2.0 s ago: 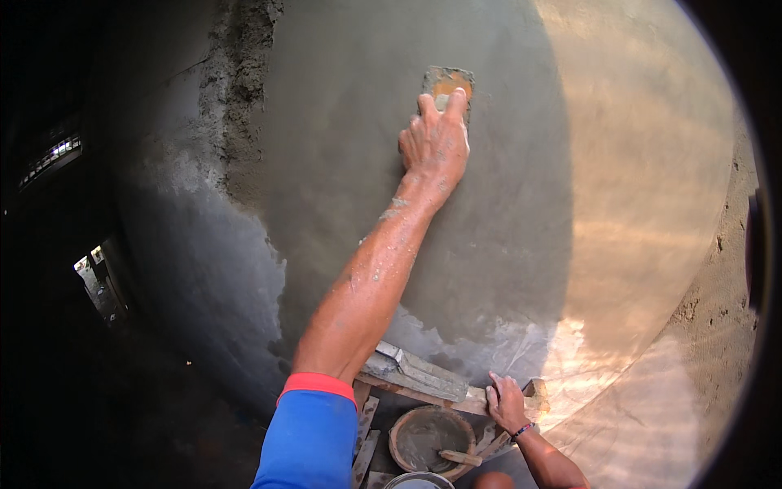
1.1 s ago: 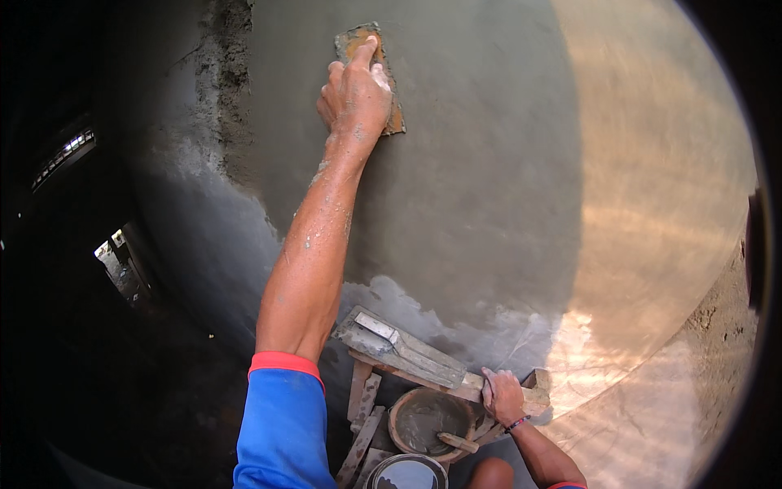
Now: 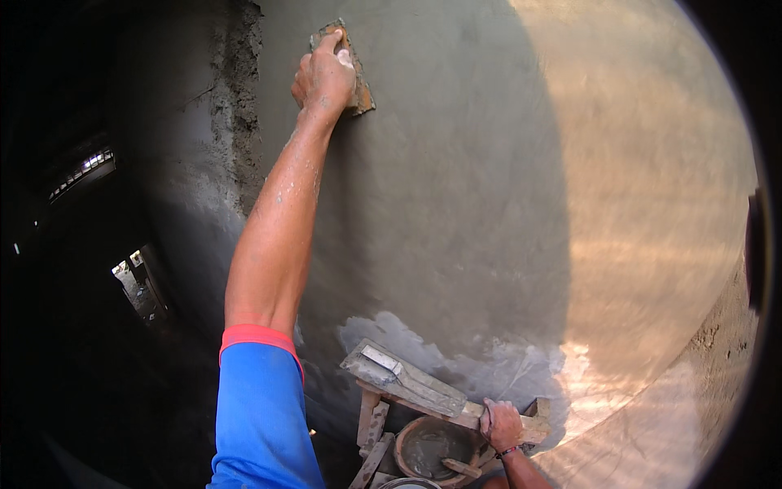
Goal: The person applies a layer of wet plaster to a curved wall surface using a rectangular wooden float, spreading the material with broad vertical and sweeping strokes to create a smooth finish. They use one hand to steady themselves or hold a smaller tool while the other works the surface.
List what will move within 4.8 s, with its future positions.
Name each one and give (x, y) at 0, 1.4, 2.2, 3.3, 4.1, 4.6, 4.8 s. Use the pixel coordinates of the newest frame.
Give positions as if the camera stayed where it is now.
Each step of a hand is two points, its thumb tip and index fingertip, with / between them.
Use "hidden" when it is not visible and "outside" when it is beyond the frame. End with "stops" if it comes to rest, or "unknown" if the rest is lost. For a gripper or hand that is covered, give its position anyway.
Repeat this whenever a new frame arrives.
rectangular wooden float: (343, 68) (367, 106) (429, 209) (325, 214) (320, 249) (304, 228) (335, 239)
left hand: (345, 52)/(337, 36) (373, 92)/(367, 68) (436, 221)/(452, 197) (339, 211)/(330, 189) (316, 239)/(305, 225) (300, 218)/(288, 205) (331, 237)/(320, 220)

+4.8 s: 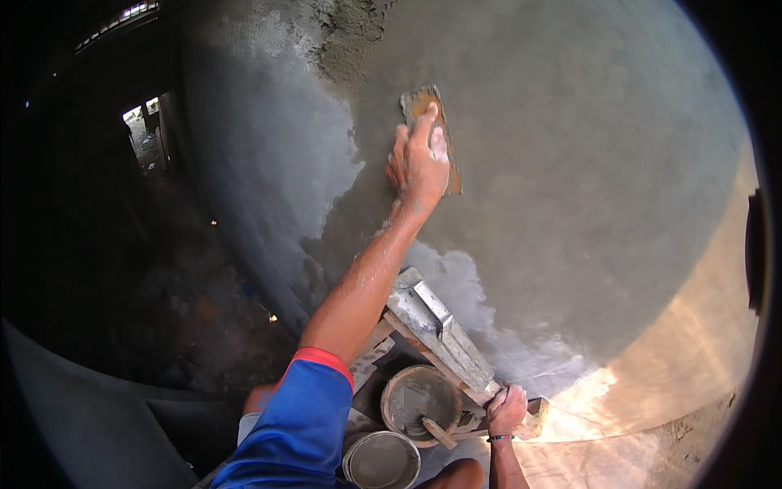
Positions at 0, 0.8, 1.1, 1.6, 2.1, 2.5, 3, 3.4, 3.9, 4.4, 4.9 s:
rectangular wooden float: (431, 139) (458, 139) (441, 117) (462, 134) (454, 189) (448, 132) (396, 106) (392, 184) (376, 187) (355, 210) (432, 182)
left hand: (428, 136)/(422, 110) (469, 139)/(464, 108) (450, 119)/(445, 87) (475, 130)/(468, 102) (460, 191)/(459, 162) (455, 129)/(450, 97) (400, 90)/(392, 68) (399, 178)/(397, 154) (382, 177)/(380, 155) (359, 199)/(352, 180) (441, 182)/(444, 154)

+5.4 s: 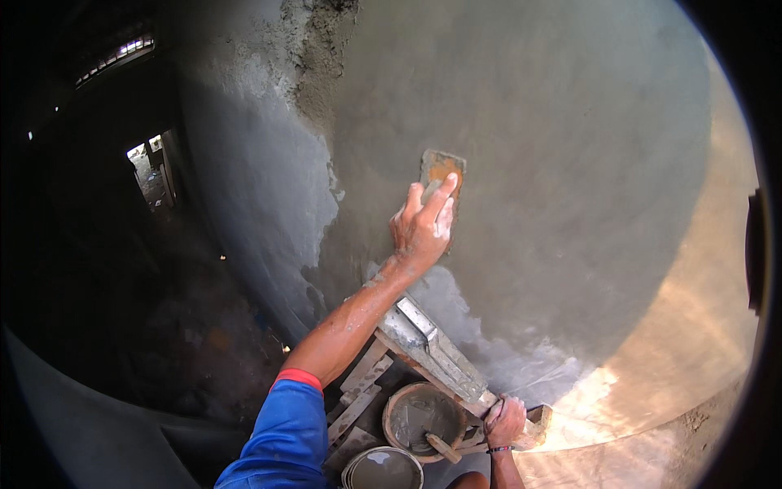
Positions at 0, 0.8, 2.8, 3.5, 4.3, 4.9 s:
rectangular wooden float: (435, 202) (457, 82) (428, 175) (378, 184) (394, 132) (353, 129)
left hand: (446, 205)/(452, 178) (469, 83)/(476, 56) (427, 162)/(426, 136) (388, 173)/(385, 152) (406, 126)/(404, 99) (355, 115)/(348, 101)

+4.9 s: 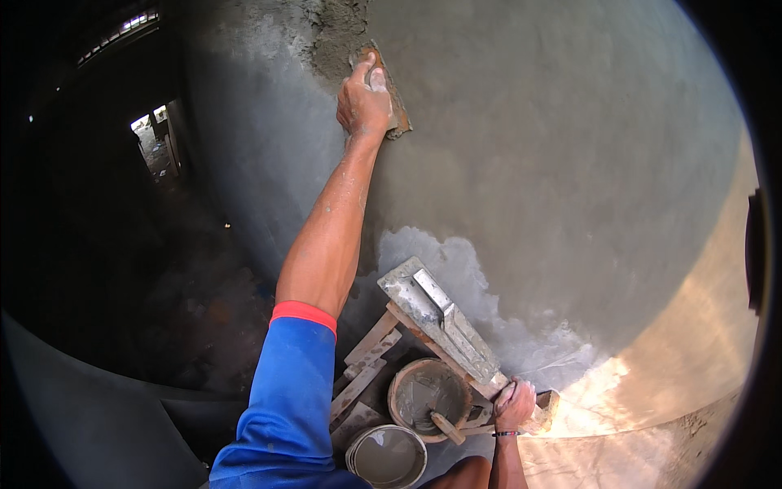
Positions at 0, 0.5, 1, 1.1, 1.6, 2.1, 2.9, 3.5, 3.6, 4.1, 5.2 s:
rectangular wooden float: (380, 89) (370, 80) (365, 116) (370, 154) (385, 88) (379, 119) (380, 203) (499, 259) (516, 271) (402, 10) (485, 57)
left hand: (383, 75)/(376, 61) (371, 61)/(364, 49) (367, 100)/(358, 89) (377, 138)/(368, 124) (389, 71)/(378, 58) (377, 102)/(369, 88) (388, 199)/(383, 180) (512, 273)/(525, 246) (520, 283)/(542, 261) outside (486, 46)/(486, 20)

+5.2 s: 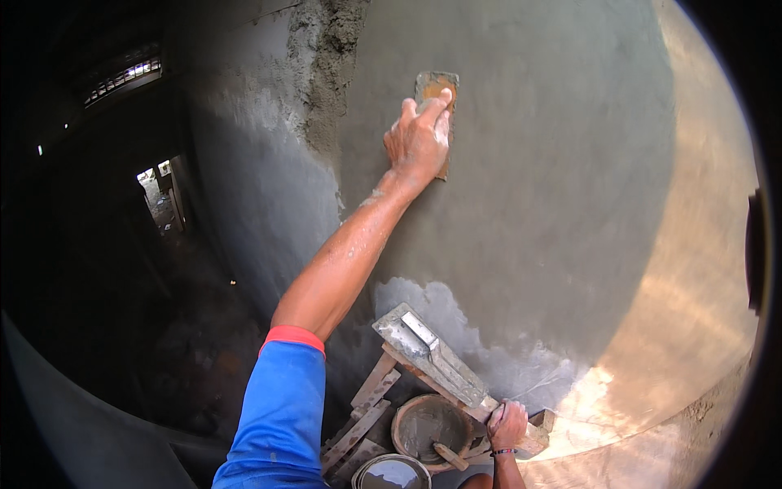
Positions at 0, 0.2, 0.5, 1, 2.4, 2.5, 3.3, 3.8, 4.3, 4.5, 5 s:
rectangular wooden float: (431, 125) (374, 107) (387, 46) (409, 1) (454, 121) (477, 62) (469, 114) (485, 83) (503, 154) (498, 136) (502, 115)
left hand: (431, 115)/(429, 91) (383, 96)/(376, 79) (399, 38)/(395, 23) outside (460, 99)/(456, 76) (487, 62)/(486, 38) (489, 99)/(489, 77) (498, 80)/(500, 56) (509, 153)/(517, 129) (507, 145)/(517, 121) (512, 134)/(521, 108)

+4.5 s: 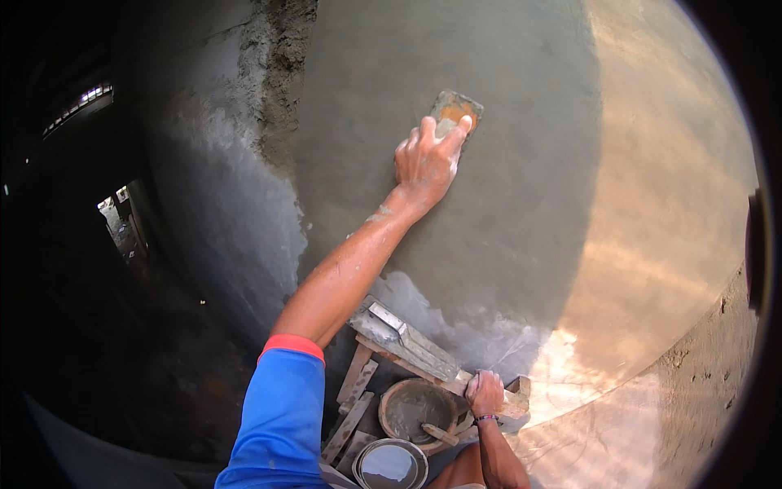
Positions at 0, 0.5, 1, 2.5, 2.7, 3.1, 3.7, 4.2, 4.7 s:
rectangular wooden float: (442, 137) (445, 117) (448, 143) (353, 12) (387, 88) (369, 18) outside outside outside
left hand: (450, 143)/(459, 122) (455, 134)/(462, 109) (454, 153)/(460, 129) outside (394, 72)/(389, 54) (372, 1)/outside outside outside outside

